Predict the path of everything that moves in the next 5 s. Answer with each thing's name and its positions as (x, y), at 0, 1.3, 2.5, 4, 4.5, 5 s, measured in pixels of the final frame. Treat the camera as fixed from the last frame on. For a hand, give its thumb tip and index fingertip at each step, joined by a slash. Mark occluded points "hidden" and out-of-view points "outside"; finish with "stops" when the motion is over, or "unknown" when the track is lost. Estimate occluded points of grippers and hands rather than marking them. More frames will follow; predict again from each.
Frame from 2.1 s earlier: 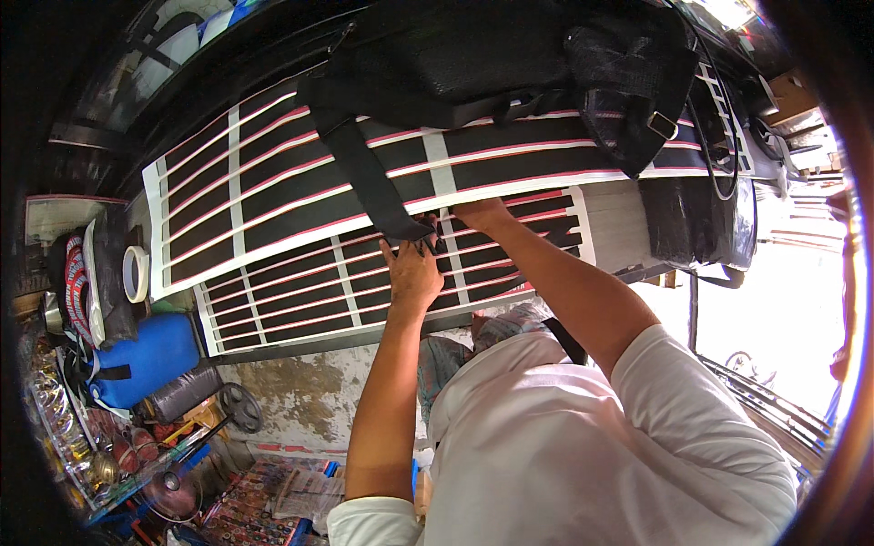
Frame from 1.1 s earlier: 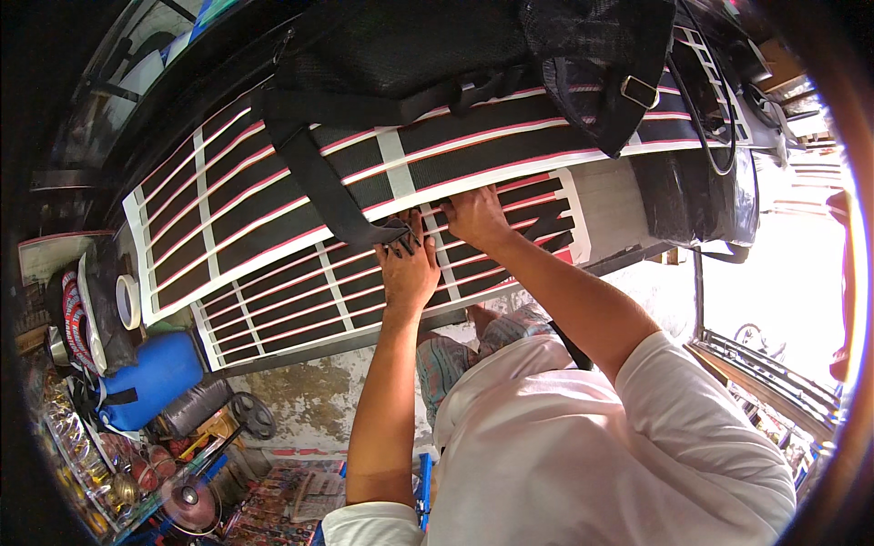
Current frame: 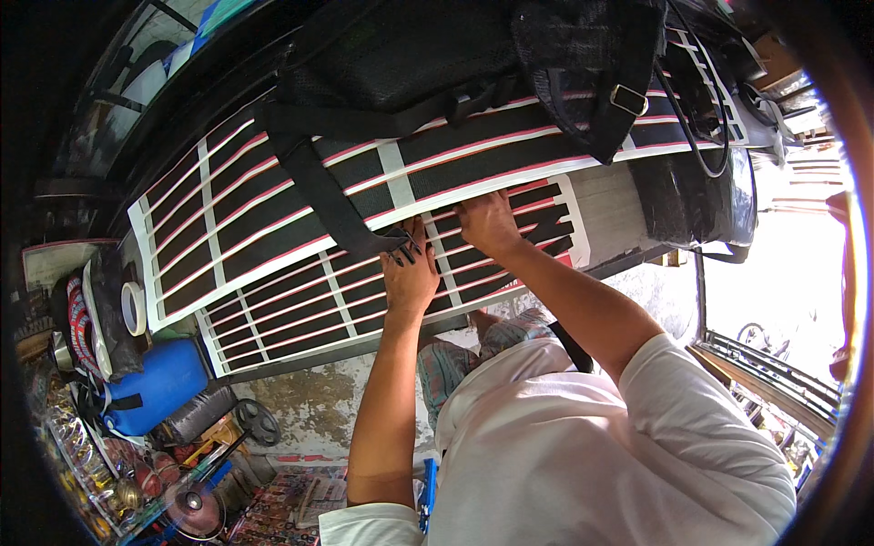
left hand: (429, 248)/(418, 220) (428, 244)/(416, 219) (425, 228)/(422, 210) (435, 272)/(415, 244) (443, 286)/(418, 253) (446, 285)/(420, 251)
right hand: (461, 212)/(452, 193) (542, 165)/(550, 164) (458, 229)/(442, 212) (546, 182)/(563, 168) (544, 182)/(552, 167) (547, 169)/(553, 157)

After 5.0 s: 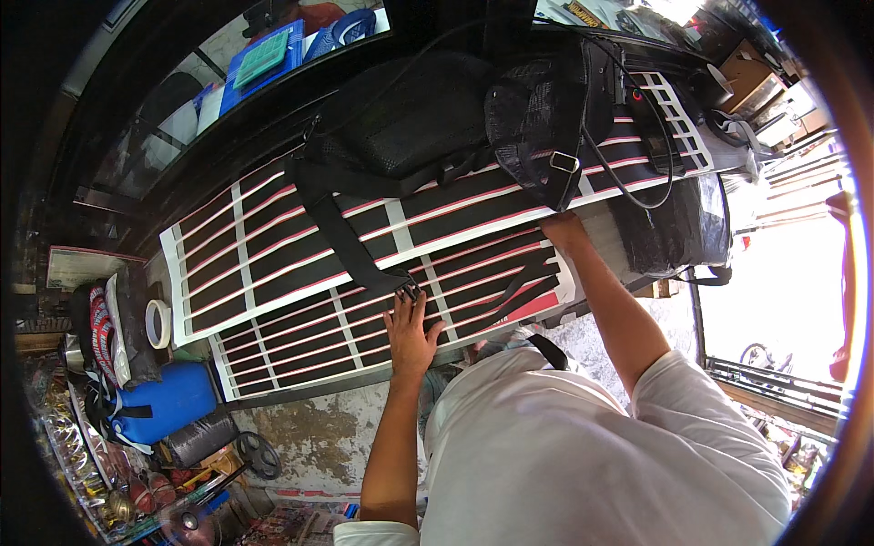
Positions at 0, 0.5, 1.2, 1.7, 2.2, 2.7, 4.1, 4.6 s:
left hand: (446, 322)/(423, 291) (446, 321)/(424, 290) (437, 290)/(422, 261) (430, 275)/(419, 253) (416, 267)/(407, 261) (397, 381)/(370, 366) unknown
right hand: (538, 215)/(544, 204) (533, 227)/(540, 217) (542, 231)/(545, 222) (544, 232)/(546, 224) (549, 227)/(550, 216) (531, 284)/(523, 266) (567, 278)/(566, 257) (544, 281)/(554, 270)

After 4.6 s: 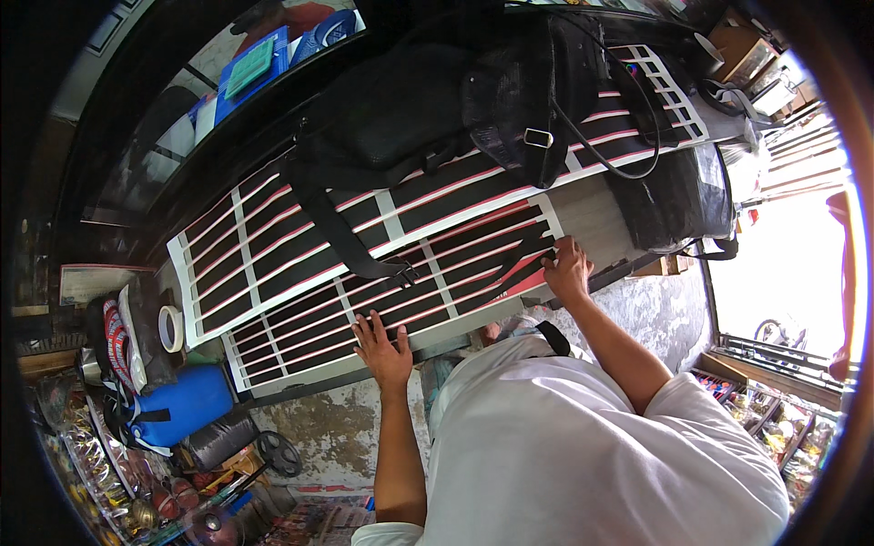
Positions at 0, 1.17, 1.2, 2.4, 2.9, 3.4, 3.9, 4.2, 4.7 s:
left hand: (401, 329)/(372, 311) (460, 340)/(449, 311) (460, 341)/(449, 312) (451, 324)/(436, 297) (450, 324)/(436, 298) (460, 307)/(443, 279) (457, 308)/(444, 279) unknown
right hand: (545, 262)/(555, 251) (562, 274)/(564, 263) (562, 275)/(564, 263) (551, 254)/(561, 247) (553, 251)/(562, 248) (547, 244)/(557, 238) (550, 237)/(558, 235) stops

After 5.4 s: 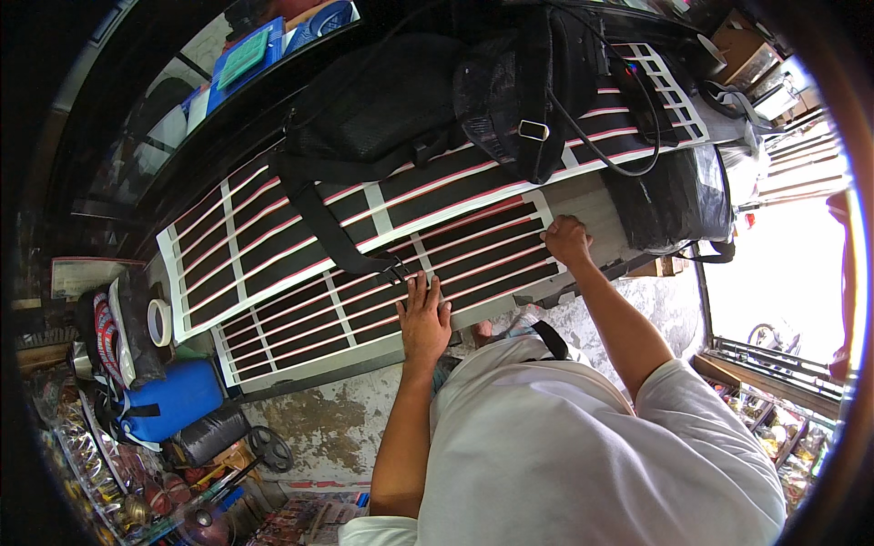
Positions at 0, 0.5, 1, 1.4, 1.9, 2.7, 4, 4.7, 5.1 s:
left hand: (447, 305)/(435, 276) (448, 288)/(430, 262) (444, 288)/(427, 261) (443, 288)/(428, 261) (443, 289)/(428, 261) (439, 276)/(422, 250) (427, 259)/(410, 240) (427, 264)/(411, 245) (427, 264)/(411, 247)
right hand: (539, 234)/(552, 230) (531, 226)/(545, 221) (533, 219)/(543, 218) (532, 220)/(544, 216) (532, 220)/(543, 218) (525, 208)/(539, 203) (516, 186)/(526, 173) (525, 195)/(531, 185) (521, 195)/(534, 180)

